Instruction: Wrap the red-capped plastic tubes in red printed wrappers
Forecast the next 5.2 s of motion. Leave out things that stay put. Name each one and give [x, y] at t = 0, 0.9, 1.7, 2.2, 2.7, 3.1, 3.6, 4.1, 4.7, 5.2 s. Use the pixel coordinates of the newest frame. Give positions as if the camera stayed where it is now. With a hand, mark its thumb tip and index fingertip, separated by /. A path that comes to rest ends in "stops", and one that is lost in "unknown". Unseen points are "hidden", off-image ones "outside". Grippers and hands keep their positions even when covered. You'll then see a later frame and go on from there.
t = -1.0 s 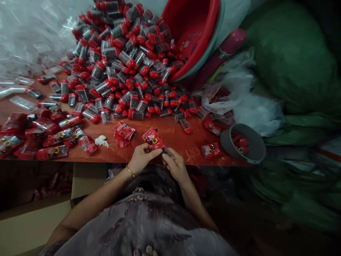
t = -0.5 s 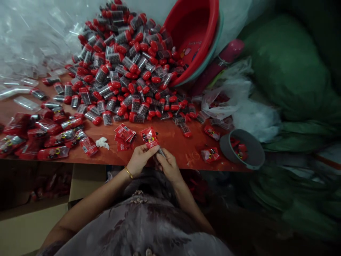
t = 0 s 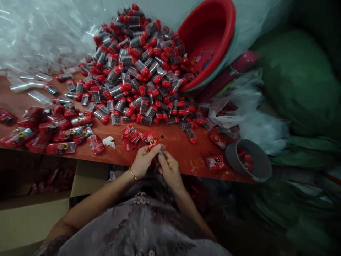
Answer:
red printed wrapper: [151, 141] [135, 147] [76, 132] stops
red-capped plastic tube: [159, 150] [139, 147] hidden hidden hidden hidden hidden hidden hidden hidden
red printed wrapper: [132, 134] [132, 134] [132, 134] [132, 134] [137, 132] [145, 132] [153, 129] [161, 128] [157, 133] [153, 137]
red-capped plastic tube: [191, 134] [191, 134] [191, 134] [191, 134] [191, 134] [191, 134] [191, 134] [191, 134] [192, 134] [186, 142]
left hand: [161, 145]/[164, 148] [140, 145]/[144, 146] [112, 135]/[112, 136] [133, 134]/[132, 131] [139, 139]/[140, 132] [148, 137]/[146, 138] [145, 129]/[142, 125] [161, 128]/[158, 131] [163, 131]/[159, 132] [155, 138]/[150, 141]
right hand: [158, 155]/[155, 157] [147, 155]/[152, 157] [153, 154]/[152, 157] [154, 153]/[152, 157] [143, 137]/[142, 138] [150, 137]/[151, 147] [159, 129]/[158, 139] [163, 131]/[160, 137] [194, 133]/[187, 127] [189, 146]/[183, 136]

